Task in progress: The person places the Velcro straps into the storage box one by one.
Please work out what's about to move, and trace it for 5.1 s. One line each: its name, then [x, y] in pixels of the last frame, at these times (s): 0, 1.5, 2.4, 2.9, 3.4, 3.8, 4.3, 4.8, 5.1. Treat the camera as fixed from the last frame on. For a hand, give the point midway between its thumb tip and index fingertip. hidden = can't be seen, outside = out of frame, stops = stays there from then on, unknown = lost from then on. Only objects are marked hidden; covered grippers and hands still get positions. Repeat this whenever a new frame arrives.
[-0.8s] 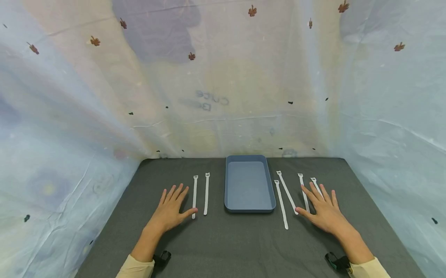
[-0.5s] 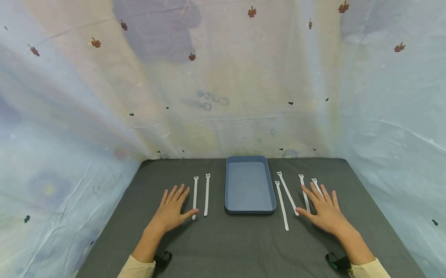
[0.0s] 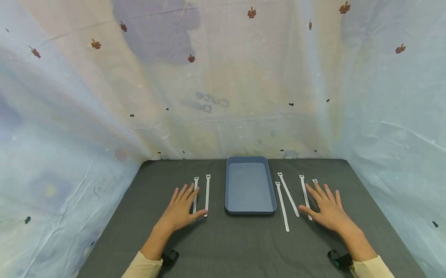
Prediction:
white Velcro strap: [316, 182] [316, 182] [316, 182] [328, 201] [329, 201] [330, 200] [332, 199] [329, 197] [325, 191]
right hand: [301, 197] [310, 186] [314, 184] [317, 185] [317, 188] [317, 189] [317, 188] [312, 183] [309, 178]

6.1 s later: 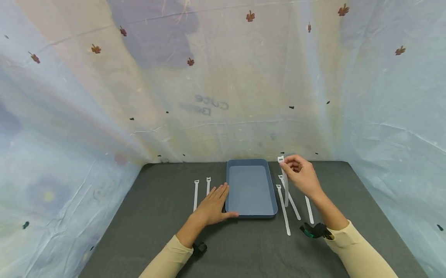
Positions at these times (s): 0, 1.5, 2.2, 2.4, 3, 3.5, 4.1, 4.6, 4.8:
white Velcro strap: [286, 181] [244, 185] [237, 190] [234, 190] [232, 193] stops
right hand: [279, 165] [241, 169] [235, 170] [233, 172] [230, 176] [230, 179] [233, 179] [242, 177] [250, 177]

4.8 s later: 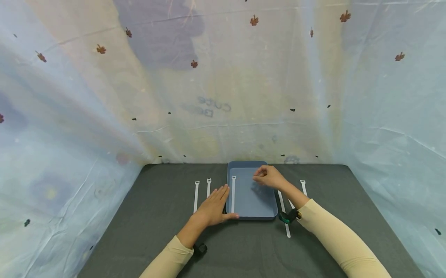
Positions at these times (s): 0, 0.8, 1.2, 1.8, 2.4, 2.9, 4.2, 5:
white Velcro strap: [305, 193] [305, 193] [305, 193] [305, 193] [305, 193] [305, 193] [309, 203] [308, 200]
right hand: [251, 178] [278, 180] [286, 182] [299, 184] [305, 186] [305, 186] [303, 188] [299, 183]

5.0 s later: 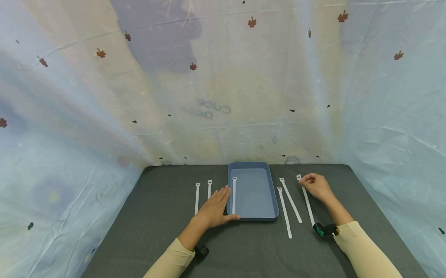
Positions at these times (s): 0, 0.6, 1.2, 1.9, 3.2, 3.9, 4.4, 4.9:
white Velcro strap: [307, 201] [305, 199] [293, 183] [271, 182] [246, 188] [246, 190] [244, 192] [242, 195]
right hand: [300, 183] [296, 178] [288, 173] [267, 171] [245, 174] [244, 172] [241, 176] [239, 179]

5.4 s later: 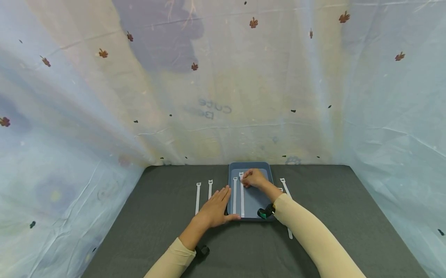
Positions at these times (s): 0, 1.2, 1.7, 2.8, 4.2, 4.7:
right hand: [240, 181] [241, 181] [245, 179] [266, 176] [284, 179] [284, 181]

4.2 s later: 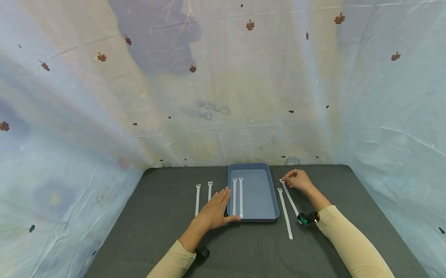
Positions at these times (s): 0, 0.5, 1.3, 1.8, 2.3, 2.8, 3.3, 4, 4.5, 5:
white Velcro strap: [291, 202] [291, 202] [293, 201] [293, 201] [293, 200] [294, 199] [301, 195] [297, 188] [287, 184] [268, 188]
right hand: [283, 180] [283, 182] [282, 183] [281, 184] [282, 183] [284, 180] [283, 172] [279, 164] [272, 162] [261, 165]

